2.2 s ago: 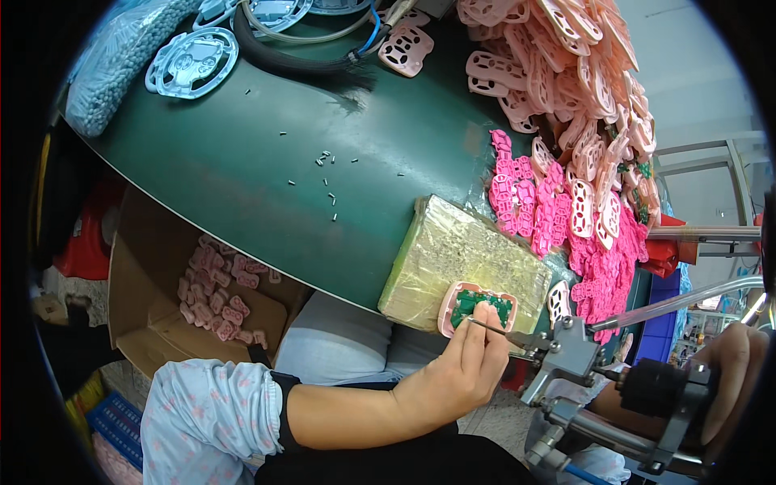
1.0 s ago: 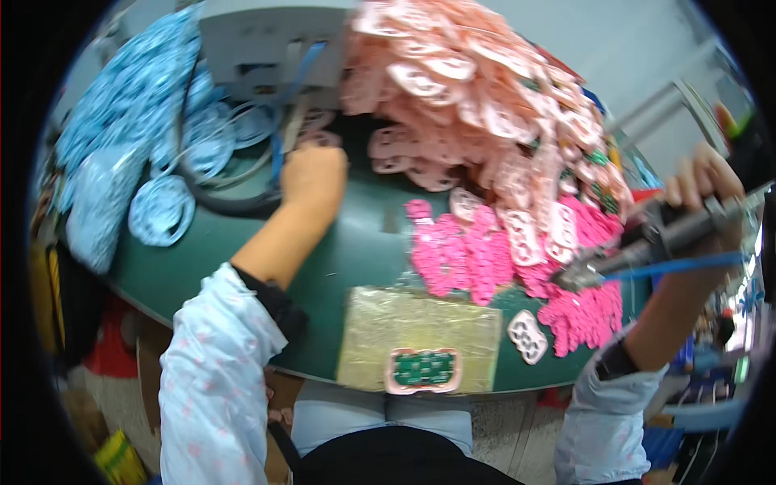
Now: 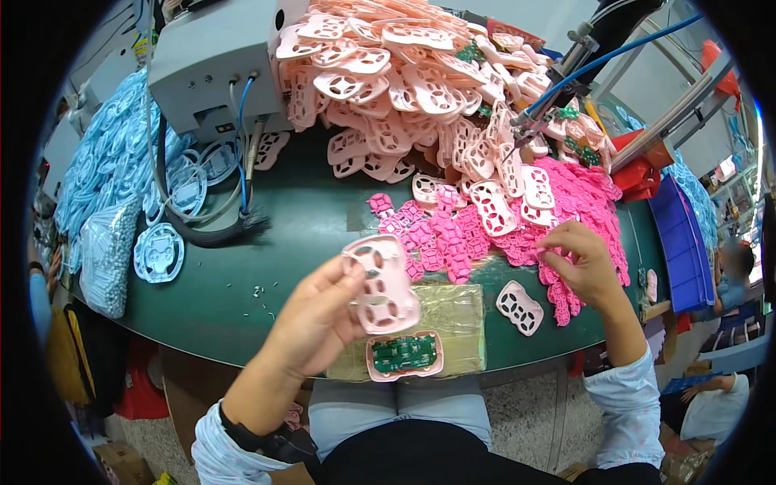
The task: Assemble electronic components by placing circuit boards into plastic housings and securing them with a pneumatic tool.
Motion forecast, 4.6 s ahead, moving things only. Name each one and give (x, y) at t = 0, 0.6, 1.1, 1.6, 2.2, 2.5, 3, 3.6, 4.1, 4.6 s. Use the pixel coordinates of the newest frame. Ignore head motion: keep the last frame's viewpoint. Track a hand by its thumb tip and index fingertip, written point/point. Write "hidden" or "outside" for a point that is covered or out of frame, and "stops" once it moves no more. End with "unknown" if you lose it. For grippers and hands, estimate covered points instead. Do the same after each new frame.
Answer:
pink housing with circuit board: (404, 355) hidden hidden hidden hidden hidden hidden (395, 355) (371, 351) (369, 346)
pink perforated front cover: (380, 285) (392, 389) (409, 347) (405, 353) (413, 357) (414, 362) (413, 340) (429, 326) (389, 350) (378, 343)
bright pink button pad: (552, 257) (407, 381) (422, 346) (416, 350) (424, 355) (421, 361) (425, 334) (440, 321) (399, 341) (387, 334)
left hand: (355, 264)/(381, 256) (399, 343)/(448, 332) (421, 376)/(440, 314) (413, 335)/(436, 312) (429, 368)/(438, 320) (431, 375)/(437, 328) (417, 354)/(430, 328) (392, 384)/(387, 325) (389, 389)/(369, 310) (393, 390)/(370, 306)
right hand: (544, 263)/(539, 253) (430, 380)/(418, 373) (429, 339)/(443, 301) (428, 321)/(441, 318) (427, 321)/(436, 311) (422, 337)/(425, 324) (452, 347)/(428, 291) (463, 331)/(431, 284) (412, 386)/(397, 339) (396, 382)/(384, 349)

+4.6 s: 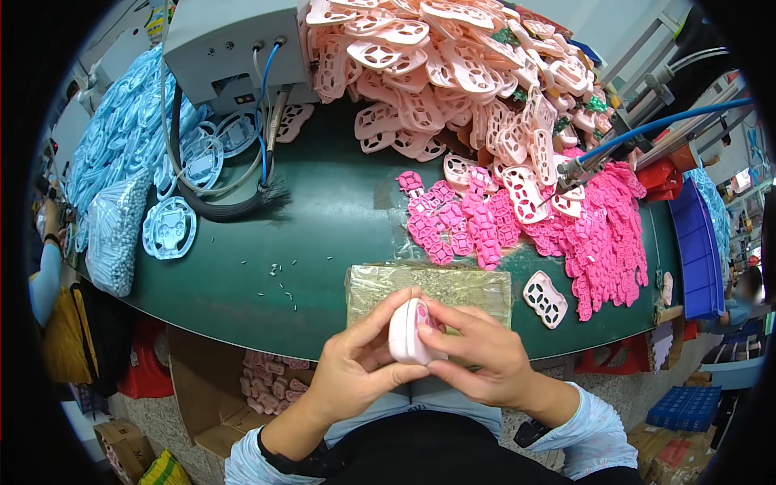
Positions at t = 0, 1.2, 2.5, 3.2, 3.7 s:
pink housing with circuit board: (404, 332) (448, 344) (415, 336) (436, 320) (435, 309)
pink perforated front cover: (423, 331) (458, 342) (415, 316) (438, 310) (437, 301)
left hand: (424, 380)/(406, 289) (445, 361)/(429, 290) (379, 296)/(407, 299) (418, 338)/(428, 308) (418, 323)/(423, 295)
right hand: (426, 371)/(420, 336) (481, 250)/(458, 292) (448, 367)/(445, 321) (449, 333)/(451, 303) (447, 321)/(445, 293)

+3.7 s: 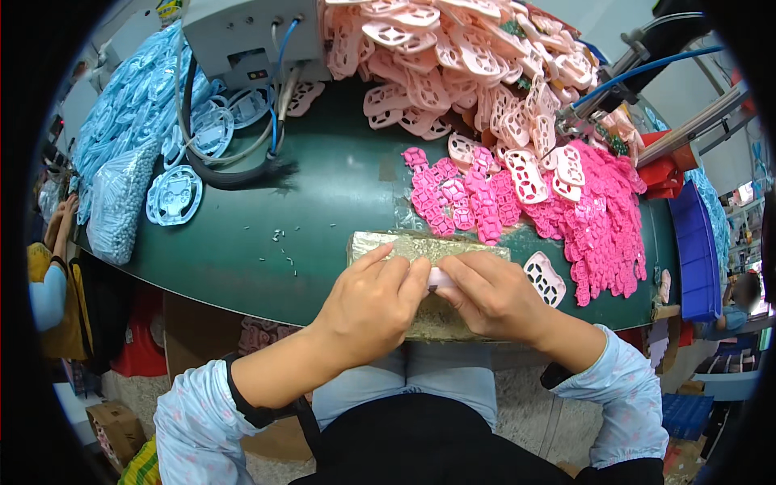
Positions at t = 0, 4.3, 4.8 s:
pneumatic screwdriver: (643, 58) (483, 312) (674, 158)
pink housing with circuit board: (434, 281) (431, 288) (446, 309)
pink perforated front cover: (436, 273) hidden (441, 329)
left hand: (416, 295)/(423, 266) (481, 335)/(475, 285) (420, 346)/(434, 281)
right hand: (445, 295)/(445, 265) (757, 278)/(719, 314) unknown

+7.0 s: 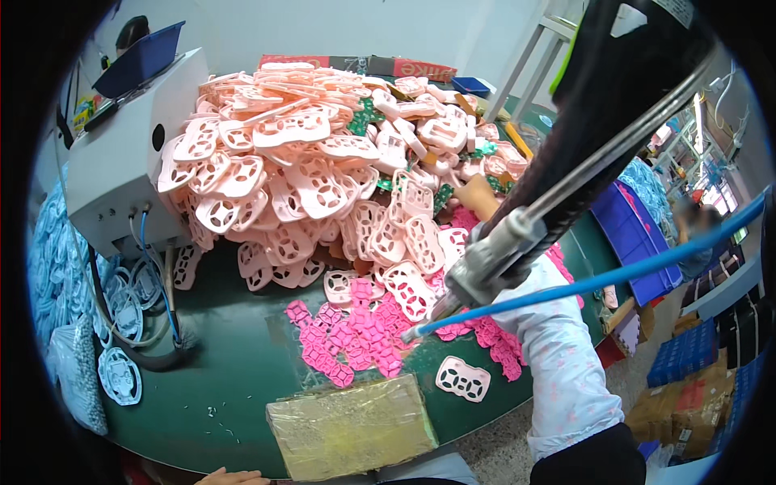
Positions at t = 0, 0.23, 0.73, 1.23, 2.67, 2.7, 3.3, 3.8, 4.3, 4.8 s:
pink housing with wired circuit board: hidden hidden (418, 409) (352, 443) stops
left hand: outside/(265, 483) outside/(270, 479) (391, 472)/(394, 424) (353, 469)/(352, 426) (362, 479)/(369, 468) (361, 481)/(368, 468) (363, 477)/(364, 467) (370, 484)/(370, 473) (371, 484)/(372, 470) (365, 481)/(371, 464)
right hand: (455, 188)/(462, 180) (495, 182)/(495, 178) (441, 435)/(439, 406) (409, 453)/(388, 423) (395, 445)/(393, 438) (394, 446)/(392, 437) (388, 442)/(386, 434) (408, 444)/(394, 438) (419, 451)/(404, 453) (407, 478)/(404, 459)

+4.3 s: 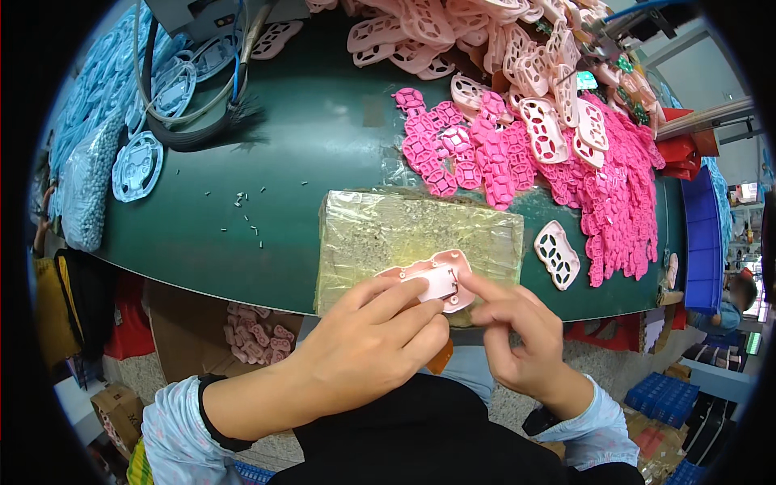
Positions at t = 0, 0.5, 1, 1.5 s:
left hand: (415, 349)/(427, 327) (409, 341)/(429, 318) (403, 331)/(420, 280) (404, 336)/(421, 288)
right hand: (488, 319)/(477, 314) (461, 353)/(470, 323) (464, 292)/(456, 258) (456, 312)/(443, 281)

